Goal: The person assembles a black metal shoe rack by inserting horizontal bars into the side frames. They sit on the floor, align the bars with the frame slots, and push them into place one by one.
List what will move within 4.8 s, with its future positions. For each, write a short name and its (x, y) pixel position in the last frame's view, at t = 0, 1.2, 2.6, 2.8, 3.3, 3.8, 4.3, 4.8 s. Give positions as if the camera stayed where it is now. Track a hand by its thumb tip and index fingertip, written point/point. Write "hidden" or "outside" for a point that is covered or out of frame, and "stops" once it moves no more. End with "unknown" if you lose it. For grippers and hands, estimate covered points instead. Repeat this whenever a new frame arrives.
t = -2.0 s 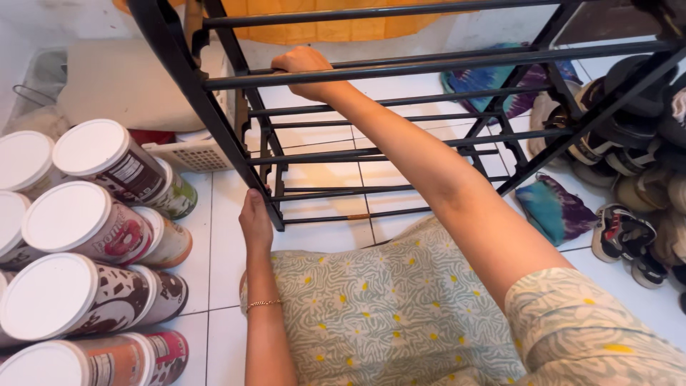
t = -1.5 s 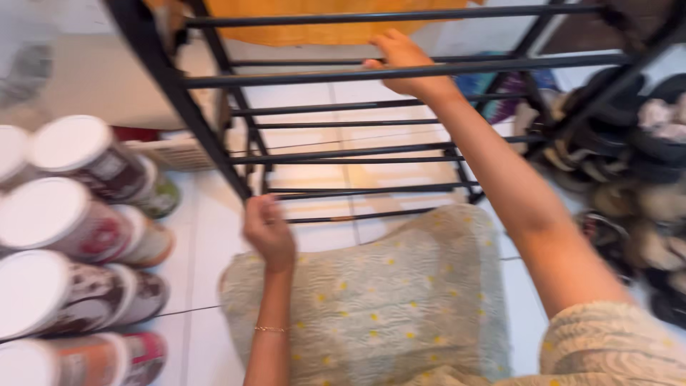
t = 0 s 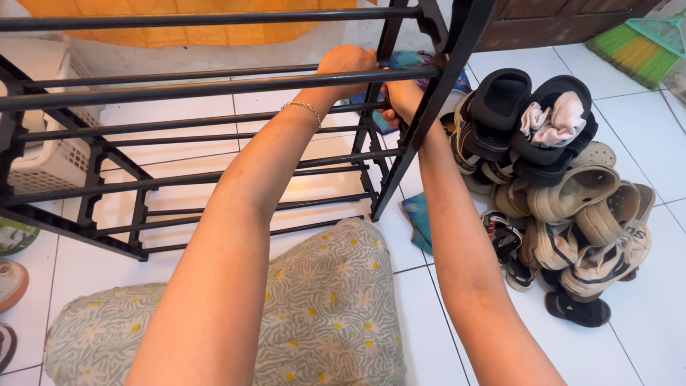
black metal shoe rack: (225, 123) (233, 130) (236, 147) (231, 142) (240, 148) (247, 146) (227, 142) (232, 142)
left hand: (376, 66)/(367, 65) (371, 67)/(366, 65) (332, 186)/(332, 168) (357, 182)/(353, 167) (354, 166)/(359, 166) (341, 172)/(344, 165) outside (84, 200)/(96, 200)
right hand: (388, 67)/(388, 90) (385, 65)/(388, 91) (410, 182)/(387, 178) (401, 181)/(388, 176) (398, 185)/(386, 184) (402, 200)/(400, 201) (111, 195)/(117, 185) (98, 194)/(118, 203)

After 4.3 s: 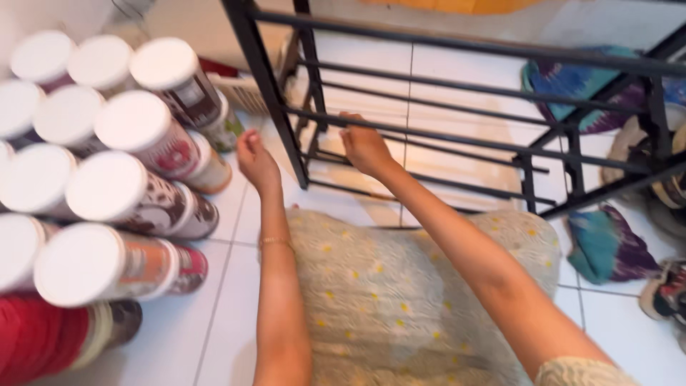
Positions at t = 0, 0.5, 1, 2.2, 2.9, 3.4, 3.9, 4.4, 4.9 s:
black metal shoe rack: (450, 113) (447, 114) (442, 119) (441, 127) (438, 129) (428, 122) (422, 123) (427, 124) (421, 128)
left hand: (253, 137)/(256, 134) (307, 132)/(315, 135) (310, 135)/(314, 136) (516, 204)/(513, 200) (560, 212)/(555, 212) (549, 209)/(540, 209) (495, 194)/(487, 187) (538, 179)/(500, 178) (534, 178)/(501, 177)
right hand: (342, 133)/(344, 126) (320, 130)/(328, 142) (321, 133)/(324, 137) (615, 240)/(607, 234) (580, 217)/(579, 206) (579, 219)/(570, 210) (590, 220)/(567, 220) (589, 220)/(563, 220) (563, 171)/(552, 174)

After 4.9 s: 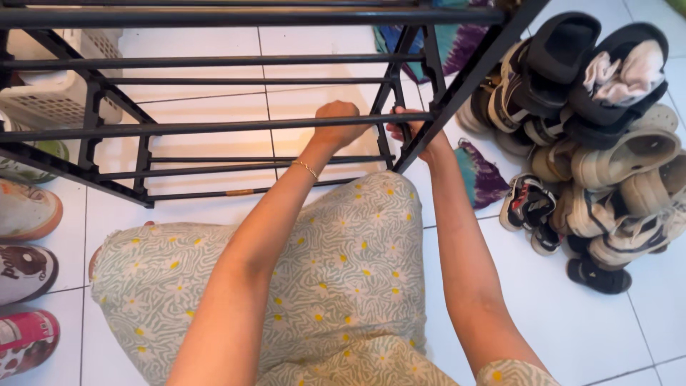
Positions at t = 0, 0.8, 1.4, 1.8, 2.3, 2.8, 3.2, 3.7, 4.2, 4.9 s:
black metal shoe rack: (257, 91) (255, 91) (255, 77) (255, 70) (259, 70) (245, 73) (194, 95) outside stops
left hand: (378, 121)/(350, 126) (377, 120)/(351, 125) (379, 84)/(376, 65) (375, 77)/(378, 68) (377, 76)/(378, 70) (367, 91)/(365, 65) (183, 190)/(160, 172) (158, 191)/(144, 183) (176, 196)/(184, 192) outside
right hand: (402, 107)/(396, 113) (398, 105)/(393, 111) (398, 104)/(389, 111) (395, 103)/(385, 107) (394, 103)/(385, 108) (402, 107)/(393, 112) (415, 119)/(402, 123) (386, 194)/(409, 181) (411, 172)/(426, 161) outside

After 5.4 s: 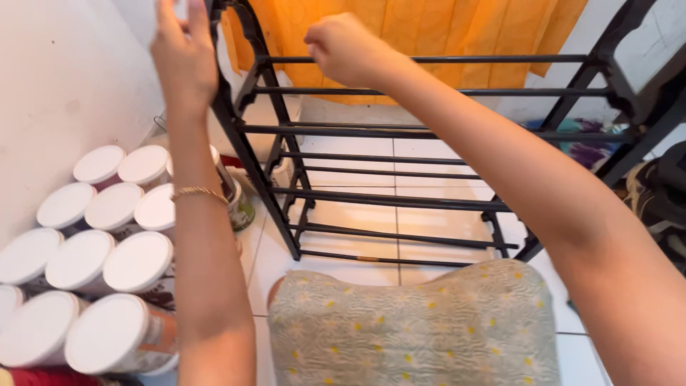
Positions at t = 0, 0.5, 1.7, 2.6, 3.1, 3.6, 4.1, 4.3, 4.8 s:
black metal shoe rack: (413, 161) (334, 147) (347, 152) (403, 147) (409, 156) (404, 153) (422, 164) (422, 164) (394, 170)
left hand: (198, 6)/(188, 2) outside/(228, 24) outside/(229, 22) (558, 87)/(557, 74) (558, 70)/(563, 68) (554, 71)/(559, 61) (567, 97)/(565, 92) (449, 209)/(458, 217) (287, 226)/(251, 220)
right hand: (311, 45)/(311, 42) (273, 54)/(284, 53) (280, 36)/(291, 26) (611, 77)/(597, 83) (603, 78)/(594, 91) (611, 72)/(595, 87) (634, 176)/(618, 173) (548, 236)/(547, 229) (511, 248)/(518, 234)

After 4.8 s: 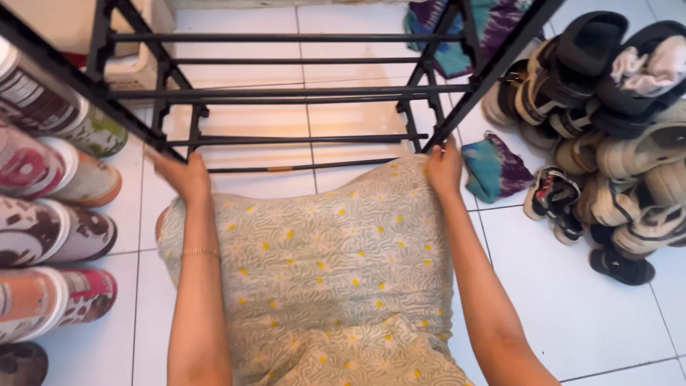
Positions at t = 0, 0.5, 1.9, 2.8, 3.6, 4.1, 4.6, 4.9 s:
black metal shoe rack: (300, 70) (301, 67) (301, 65) (283, 61) (285, 65) (285, 65) (307, 66) (283, 62)
left hand: (193, 154)/(143, 153) (202, 153)/(154, 136) (158, 137)/(144, 117) (158, 125)/(159, 116) (160, 125)/(162, 116) (161, 125)/(163, 116) (169, 131)/(163, 124) (250, 134)/(243, 125)
right hand: (436, 145)/(444, 129) (435, 133)/(449, 110) (199, 130)/(198, 126) (171, 134)/(178, 128) (173, 134)/(188, 132) (175, 135)/(190, 131) (180, 144)/(177, 123) (409, 130)/(411, 126)

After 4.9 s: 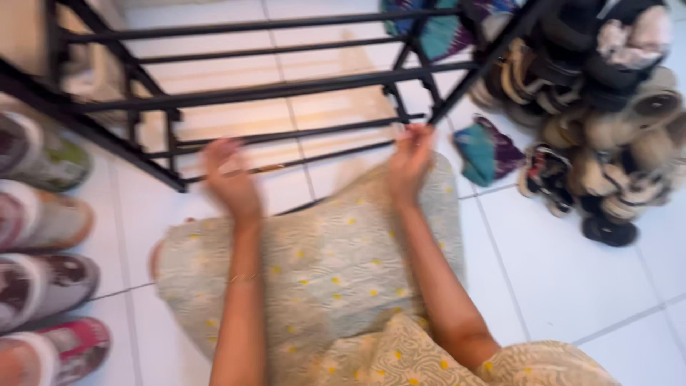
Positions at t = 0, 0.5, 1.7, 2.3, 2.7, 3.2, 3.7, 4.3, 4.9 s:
black metal shoe rack: (268, 70) (297, 63) (300, 70) (292, 78) (286, 79) (271, 85) (274, 91) (287, 85) (283, 77)
left hand: (238, 152)/(229, 142) (427, 118)/(423, 119) (431, 115)/(427, 110) (331, 169)/(330, 169) (343, 137)/(346, 132) (369, 123)/(370, 121) (374, 117)/(377, 112) (360, 127)/(365, 114) (169, 160)/(133, 157)
right hand: (406, 135)/(408, 130) (437, 122)/(444, 109) (436, 123)/(438, 113) (439, 131)/(436, 124) (426, 112)/(414, 119) (392, 112)/(390, 120) (394, 109)/(386, 117) (417, 109)/(413, 111) (216, 147)/(211, 136)

